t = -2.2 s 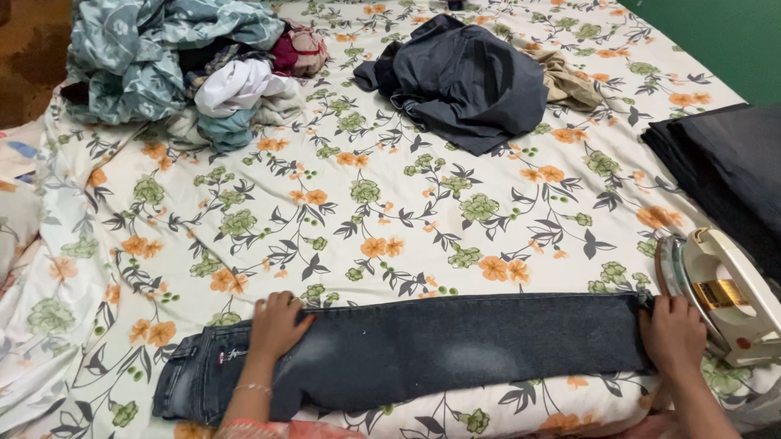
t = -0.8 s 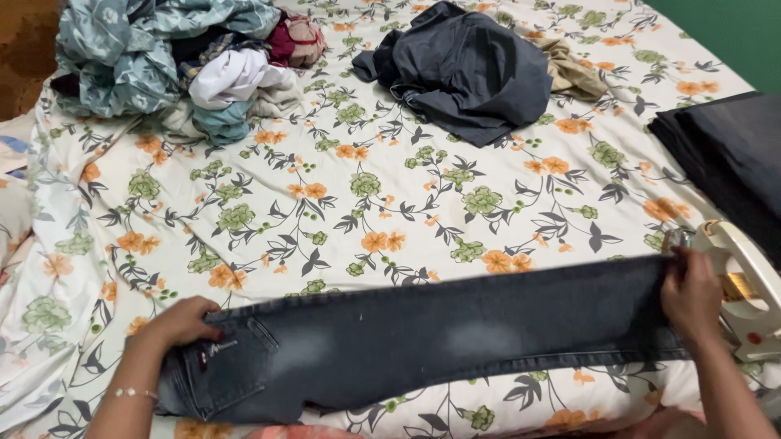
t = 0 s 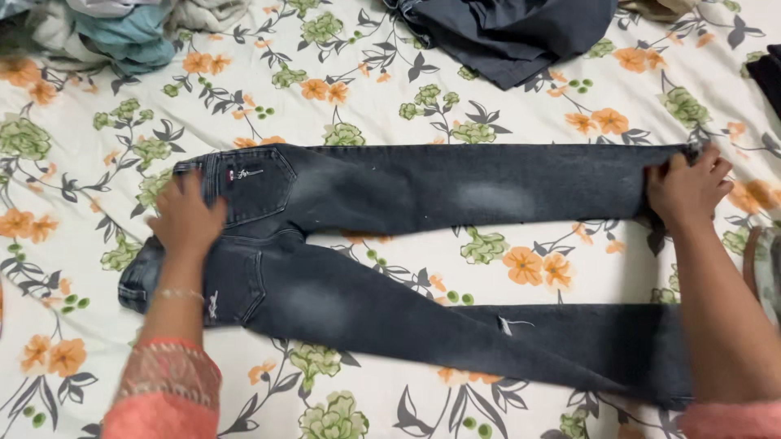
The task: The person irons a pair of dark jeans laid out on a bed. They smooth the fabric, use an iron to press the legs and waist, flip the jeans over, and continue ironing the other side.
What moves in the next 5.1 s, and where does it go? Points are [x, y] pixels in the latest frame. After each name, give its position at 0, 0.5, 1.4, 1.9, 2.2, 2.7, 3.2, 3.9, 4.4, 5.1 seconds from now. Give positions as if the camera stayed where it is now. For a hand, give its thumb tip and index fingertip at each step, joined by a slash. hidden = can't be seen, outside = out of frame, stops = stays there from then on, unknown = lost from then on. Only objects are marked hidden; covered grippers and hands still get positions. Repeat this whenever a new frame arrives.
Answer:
dark faded jeans with embroidered pockets: [323, 250] [336, 262] [318, 316] [305, 323] [314, 319] [355, 317] [345, 305] [342, 307] [321, 302] [311, 283]
left hand: [221, 200]/[194, 170] [194, 314]/[199, 311] [159, 326]/[174, 317] [146, 336]/[134, 326] [141, 345]/[102, 357] [324, 309]/[330, 293] [309, 290]/[305, 281] [315, 296]/[308, 284] [160, 307]/[131, 303] [150, 343]/[140, 345]
right hand: [652, 170]/[672, 165] [596, 395]/[585, 345] [677, 327]/[682, 296] [651, 393]/[619, 345] [659, 426]/[627, 372] [741, 374]/[762, 342] [776, 391]/[774, 344] [763, 369]/outside [480, 286]/[480, 273] [314, 255]/[313, 256]

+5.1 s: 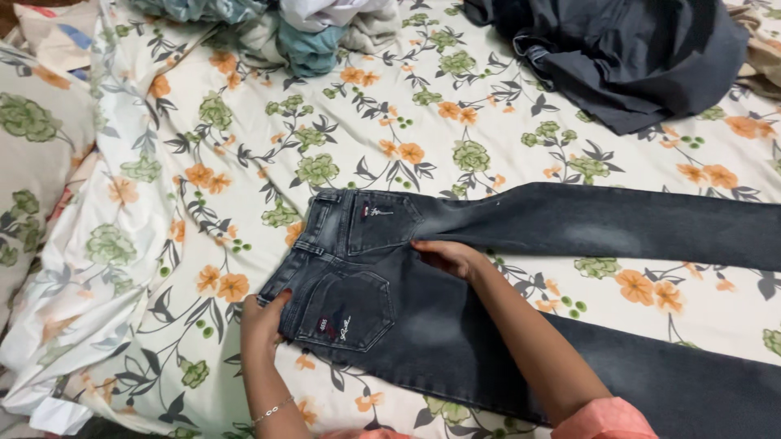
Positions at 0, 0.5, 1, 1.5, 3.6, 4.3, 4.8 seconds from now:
dark faded jeans with embroidered pockets: [421, 268] [435, 275] [442, 280] [427, 268] [477, 284] [497, 309] [497, 309]
left hand: [289, 291]/[273, 292] [295, 292]/[273, 284] [289, 294]/[263, 282] [298, 297]/[279, 274] [443, 275]/[439, 259] [478, 294]/[470, 265] outside/[725, 434]
right hand: [419, 245]/[415, 246] [439, 245]/[435, 253] [453, 269]/[451, 254] [370, 175]/[371, 170] unknown

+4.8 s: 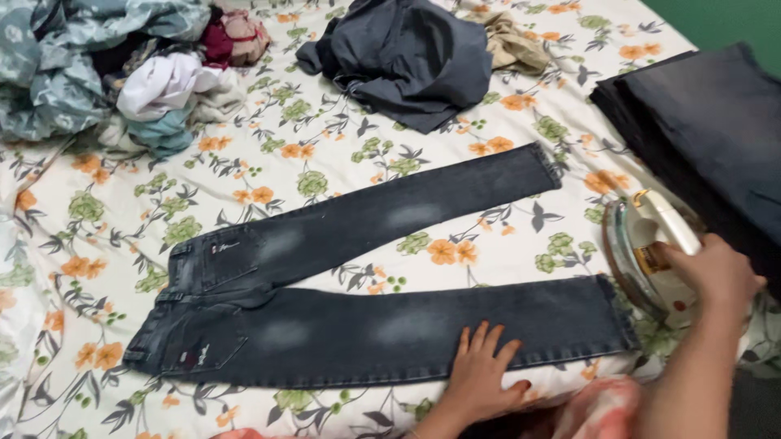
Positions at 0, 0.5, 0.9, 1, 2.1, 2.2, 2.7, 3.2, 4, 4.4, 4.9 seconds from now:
cream electric iron: [653, 254] [680, 267] [688, 293] [673, 294] [592, 333] [594, 341] [589, 331] [585, 341] [568, 363] [561, 362] [567, 352]
left hand: [524, 386]/[514, 344] [543, 384]/[537, 344] [555, 380]/[546, 339] [557, 382]/[546, 340] [551, 374]/[528, 345] [551, 373]/[527, 345] [546, 370]/[530, 345] [470, 372]/[458, 342] [474, 375]/[454, 329] stops
right hand: [658, 253]/[696, 250] [665, 248]/[694, 244] [689, 263]/[722, 259] [673, 263]/[696, 256] [543, 298]/[565, 270] [549, 309]/[566, 274] [542, 282]/[583, 278] [530, 274]/[576, 276] [522, 293]/[561, 288] [518, 305]/[553, 287] [528, 295]/[564, 280]

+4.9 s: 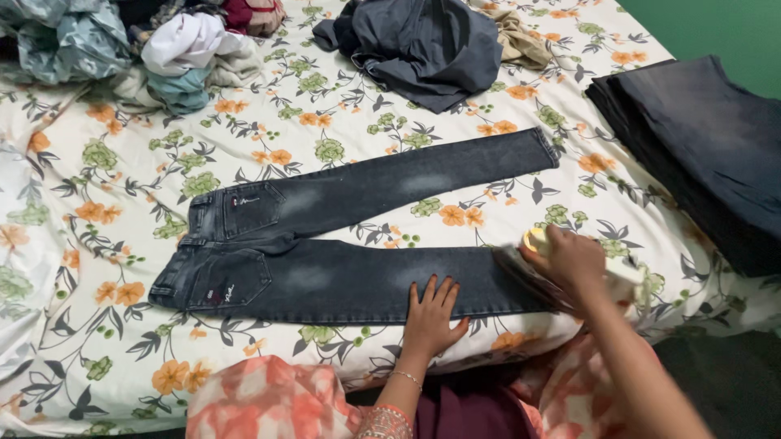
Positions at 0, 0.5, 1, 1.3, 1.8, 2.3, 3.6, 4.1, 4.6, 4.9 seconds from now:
cream electric iron: [561, 274] [554, 285] [537, 270] [539, 281] [512, 283] [493, 273] [443, 283] [422, 283] [415, 283] [404, 283]
left hand: [466, 320]/[454, 285] [464, 327]/[455, 290] [450, 325]/[450, 298] [399, 324]/[418, 307] [333, 321]/[361, 298] [312, 317]/[340, 288] [268, 313]/[291, 284] [256, 317]/[234, 286] [244, 299]/[263, 301] [257, 297]/[261, 291]
right hand: [521, 251]/[551, 240] [515, 277]/[541, 256] [498, 244]/[533, 247] [494, 269]/[521, 252] [470, 271]/[497, 255] [448, 239]/[483, 243] [392, 275]/[418, 254] [372, 286]/[400, 263] [366, 284]/[389, 258] [352, 272]/[384, 254]

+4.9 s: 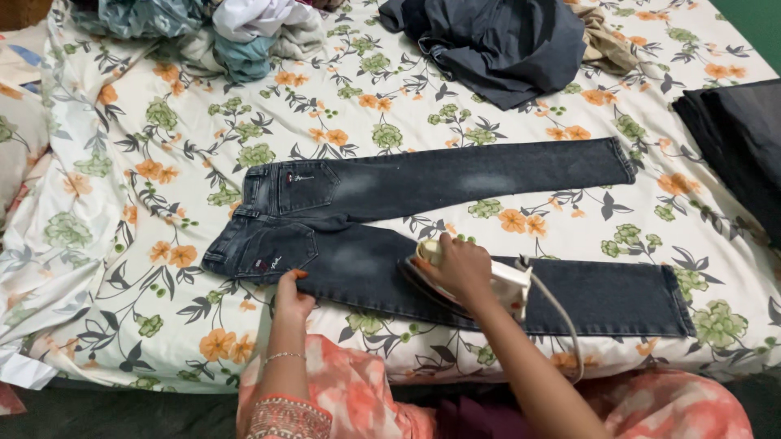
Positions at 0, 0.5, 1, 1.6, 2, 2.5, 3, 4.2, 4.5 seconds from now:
cream electric iron: [464, 283] [445, 284] [430, 277] [398, 270] [377, 263] [363, 260] [353, 254] [316, 253] [312, 249]
left hand: [303, 271]/[307, 267] [288, 267]/[294, 262] [254, 262]/[258, 257] [247, 260]/[242, 255] [246, 259]/[235, 252] [234, 258]/[226, 253] [236, 265]/[228, 258] [225, 254]/[229, 254] [223, 253]/[228, 256]
right hand: [413, 263]/[445, 249] [407, 288]/[421, 256] [389, 275]/[407, 249] [362, 270]/[377, 241] [333, 250]/[357, 232] [321, 251]/[343, 232] [310, 246]/[330, 228] [279, 256]/[292, 225] [268, 244]/[287, 220]

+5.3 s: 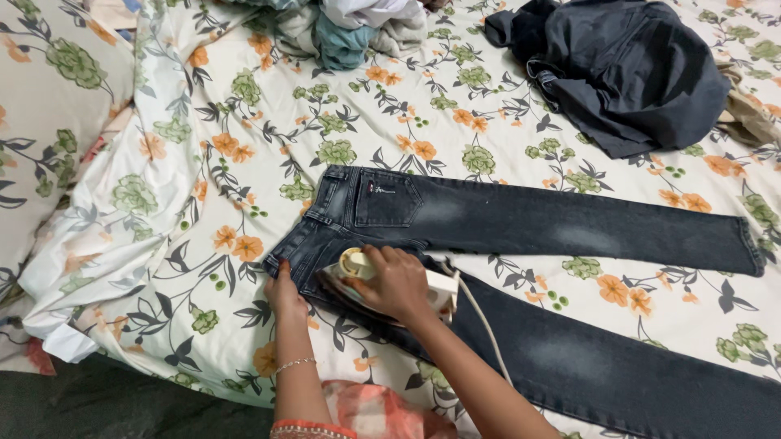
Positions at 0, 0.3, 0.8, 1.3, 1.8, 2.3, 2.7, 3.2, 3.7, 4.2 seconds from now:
cream electric iron: [386, 288] [388, 282] [374, 280] [407, 293] [472, 327] [478, 330] [568, 366] [749, 423] [768, 421] outside
left hand: [283, 259]/[284, 257] [292, 261]/[293, 260] [289, 263]/[291, 262] [278, 266]/[276, 263] [314, 268]/[298, 253] [384, 284]/[379, 262] [396, 287]/[380, 258] [397, 286]/[381, 258] [589, 374]/[569, 329] [659, 416]/[660, 375]
right hand: [350, 278]/[367, 247] [346, 265]/[367, 237] [330, 264]/[351, 239] [362, 282]/[381, 247] [425, 312]/[438, 270] [443, 324]/[437, 271] [538, 369]/[522, 313] [727, 411]/[720, 352] [744, 401]/[778, 359] [759, 387]/outside

